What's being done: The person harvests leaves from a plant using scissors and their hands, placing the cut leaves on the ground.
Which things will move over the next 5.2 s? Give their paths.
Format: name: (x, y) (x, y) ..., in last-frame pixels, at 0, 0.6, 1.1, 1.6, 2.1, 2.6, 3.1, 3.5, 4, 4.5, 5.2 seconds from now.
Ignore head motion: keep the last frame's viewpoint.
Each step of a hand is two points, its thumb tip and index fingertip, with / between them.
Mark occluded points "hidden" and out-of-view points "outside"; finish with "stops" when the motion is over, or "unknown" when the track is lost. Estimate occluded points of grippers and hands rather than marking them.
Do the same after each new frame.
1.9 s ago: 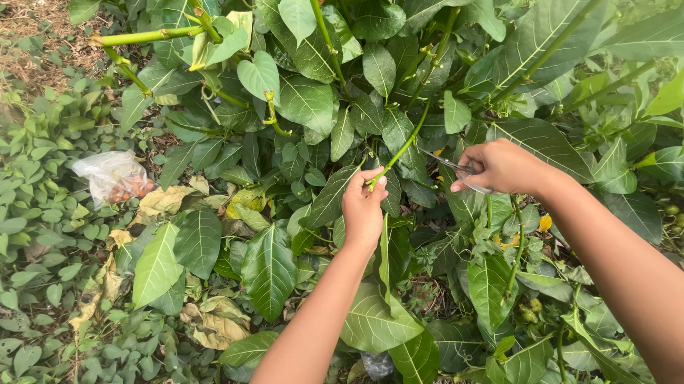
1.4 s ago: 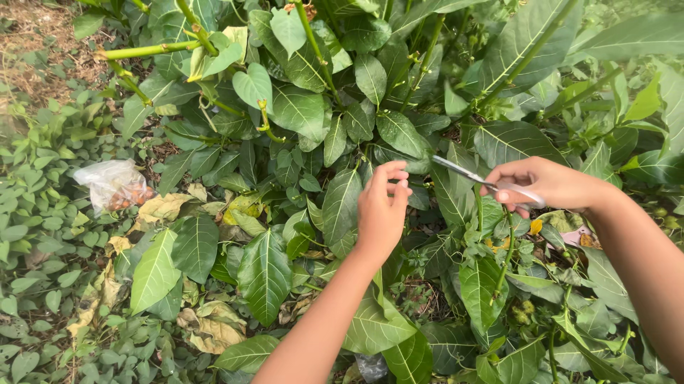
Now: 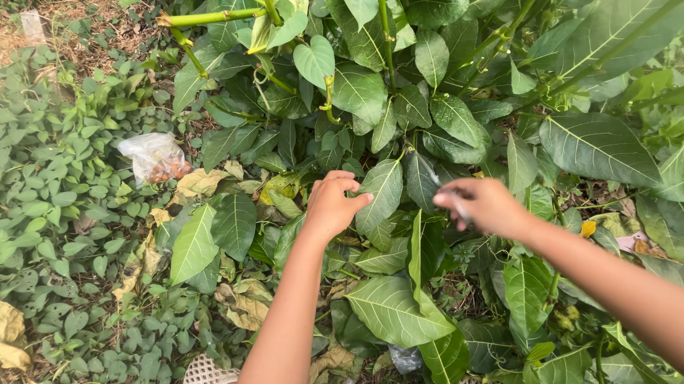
metal scissors: (444, 190) (426, 191) (425, 191) (424, 189) (426, 193) (492, 181) (484, 169) (454, 159) (448, 158) (493, 155) (433, 157)
narrow dark green leaf: (421, 182) (421, 182) (421, 182) (421, 182) (421, 182) (421, 182) (413, 187) (405, 188) (409, 187) (416, 212) (416, 212)
left hand: (369, 200)/(356, 193) (371, 201)/(358, 195) (372, 203)/(359, 196) (369, 204)/(356, 197) (369, 214)/(358, 205) (431, 181)/(409, 172) (406, 204)/(400, 206) (399, 204)/(391, 207) (404, 203)/(395, 207) (396, 171)/(379, 165) (382, 160)/(381, 165)
right hand: (436, 201)/(437, 197) (418, 207)/(428, 204) (418, 203)/(426, 202) (416, 201)/(423, 197) (419, 208)/(428, 204) (500, 214)/(491, 192) (481, 182)/(487, 175) (443, 171)/(454, 169) (442, 175)/(452, 164) (497, 176)/(500, 167) (427, 168)/(440, 167)

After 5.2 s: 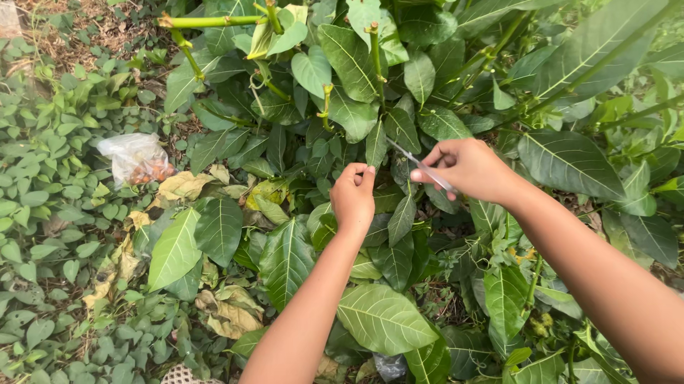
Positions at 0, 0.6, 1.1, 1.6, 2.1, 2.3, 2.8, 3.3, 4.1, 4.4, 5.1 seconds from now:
metal scissors: (420, 165) (416, 146) (415, 147) (410, 155) (412, 143) (429, 152) (494, 65) (411, 145) (385, 134) (386, 136) (400, 142)
broad veined green leaf: (349, 62) (349, 62) (349, 62) (349, 62) (349, 62) (349, 62) (349, 62) (349, 62) (349, 62) (349, 62) (357, 77)
left hand: (371, 168)/(369, 172) (373, 168)/(370, 174) (376, 175)/(374, 180) (379, 176)/(358, 161) (379, 177)/(361, 161) (403, 146)/(396, 130) (327, 14)/(314, 9) (341, 71)/(334, 71) (348, 48)/(343, 58) (353, 46)/(338, 54) (351, 80)/(331, 87)
right hand: (415, 176)/(427, 176) (407, 149)/(415, 154) (407, 153)/(417, 152) (397, 154)/(414, 162) (401, 143)/(410, 149) (423, 150)/(430, 153) (501, 65)/(487, 87) (395, 152)/(406, 161) (373, 138)/(374, 144) (374, 139)/(376, 147) (390, 148)/(392, 157)

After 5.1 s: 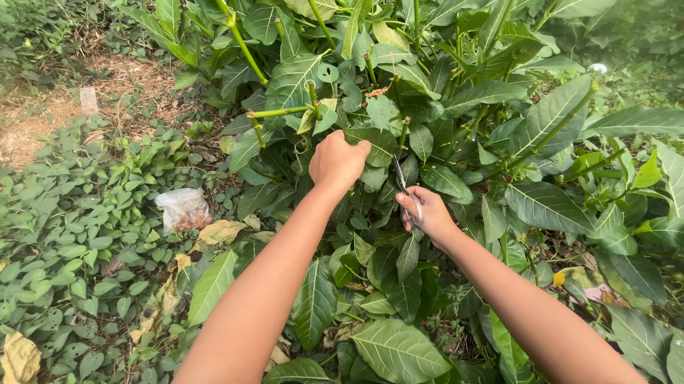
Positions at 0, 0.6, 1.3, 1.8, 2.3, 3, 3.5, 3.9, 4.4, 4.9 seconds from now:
metal scissors: (405, 190) (436, 207) (434, 180) (422, 176) (420, 179) (429, 176) (416, 179) (422, 185) (409, 179) (429, 186)
broad veined green leaf: (372, 145) (421, 169) (409, 184) (409, 184) (409, 184) (409, 184) hidden hidden hidden hidden
thick green stem: (403, 139) (403, 139) (390, 130) (397, 136) (398, 136) (396, 134) (410, 133) (410, 136) (419, 148) (396, 193)
left hand: (366, 145)/(350, 149) (391, 108)/(374, 85) (379, 110)/(371, 106) (393, 119)/(386, 114) (395, 121)/(391, 114) (391, 120)/(385, 114) (409, 130)/(404, 124) (409, 130)/(403, 125) (419, 145)/(413, 139) (400, 156)/(392, 150)
right hand: (398, 195)/(399, 202) (419, 218)/(438, 202) (432, 203)/(450, 177) (424, 197)/(440, 182) (422, 202)/(442, 186) (427, 200)/(444, 185) (412, 199)/(433, 188) (412, 193)/(419, 197) (405, 192)/(423, 181) (422, 212)/(446, 193)

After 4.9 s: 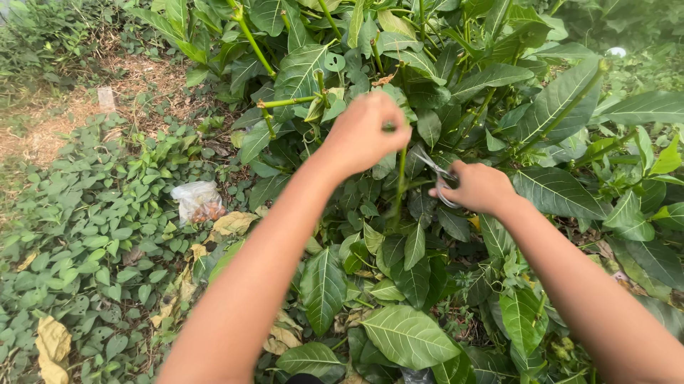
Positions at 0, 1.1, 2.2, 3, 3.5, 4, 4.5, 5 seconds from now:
metal scissors: (437, 170) (375, 179) (401, 197) (356, 158) (348, 157) (338, 168) (329, 173) (376, 197)
thick green stem: (402, 176) (318, 295) stops
left hand: (404, 138)/(396, 133) (360, 157)/(354, 155) (323, 184)/(313, 176) (317, 143)/(310, 144) (314, 139)/(304, 139) (312, 162)/(303, 159) (310, 161)/(305, 157) (311, 187)/(308, 184)
right hand: (430, 196)/(455, 177) (376, 204)/(398, 181) (401, 223)/(414, 203) (368, 178)/(380, 163) (373, 165)/(375, 160) (354, 180)/(360, 171) (343, 190)/(351, 178) (377, 223)/(386, 199)

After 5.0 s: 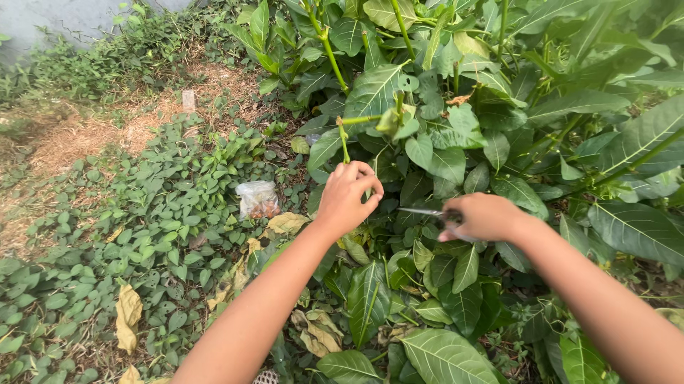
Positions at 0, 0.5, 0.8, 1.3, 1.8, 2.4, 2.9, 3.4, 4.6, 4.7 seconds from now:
metal scissors: (439, 213) (494, 215) (561, 188) (638, 191) (537, 227) (546, 206) (519, 228) (494, 217) (500, 172) (500, 172)
broad light green leaf: hidden hidden hidden (603, 100) (603, 100) (603, 100) (603, 100) (580, 90) (469, 129) (468, 129)
left hand: (377, 197)/(375, 193) (415, 188)/(425, 179) (446, 165)/(463, 148) (507, 157)/(521, 139) (525, 148)/(539, 144) (551, 144)/(536, 114) (554, 136)/(545, 119) (548, 124)/(537, 108) (445, 153)/(445, 141) (444, 152)/(444, 141)
right hand: (439, 240)/(448, 216) (497, 242)/(494, 216) (548, 210)/(544, 204) (610, 200)/(608, 197) (551, 251)/(543, 224) (553, 225)/(548, 202) (534, 248)/(524, 224) (503, 238)/(497, 222) (508, 174)/(487, 179) (507, 174)/(486, 178)

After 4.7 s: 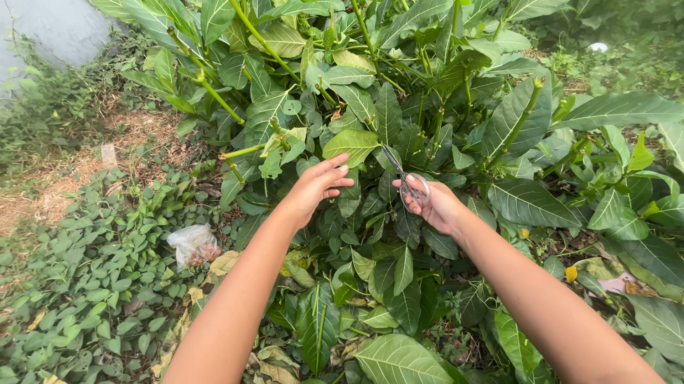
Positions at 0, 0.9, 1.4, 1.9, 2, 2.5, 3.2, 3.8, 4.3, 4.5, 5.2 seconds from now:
metal scissors: (404, 175) (402, 177) (432, 219) (460, 202) (458, 206) (420, 196) (409, 200) (419, 197) (401, 191) (393, 191) (399, 195)
broad light green leaf: (351, 146) (341, 147) (381, 368) hidden hidden hidden hidden hidden hidden hidden hidden
left hand: (342, 169)/(346, 156) (327, 164)/(337, 158) (377, 203)/(377, 205) (413, 178)/(415, 160) (412, 182)/(414, 175) (381, 196)/(374, 180) (377, 201)/(371, 183) (369, 200)/(362, 186) (360, 196)/(354, 189) (361, 195)/(356, 194) (367, 198)/(360, 188)
right hand: (409, 176)/(395, 183) (402, 182)/(394, 187) (440, 233)/(431, 226) (460, 210)/(463, 213) (455, 209)/(460, 210) (422, 214)/(432, 199) (417, 216)/(422, 202) (424, 214)/(435, 199) (422, 200)/(420, 194) (415, 199)/(412, 193) (418, 203)/(414, 198)

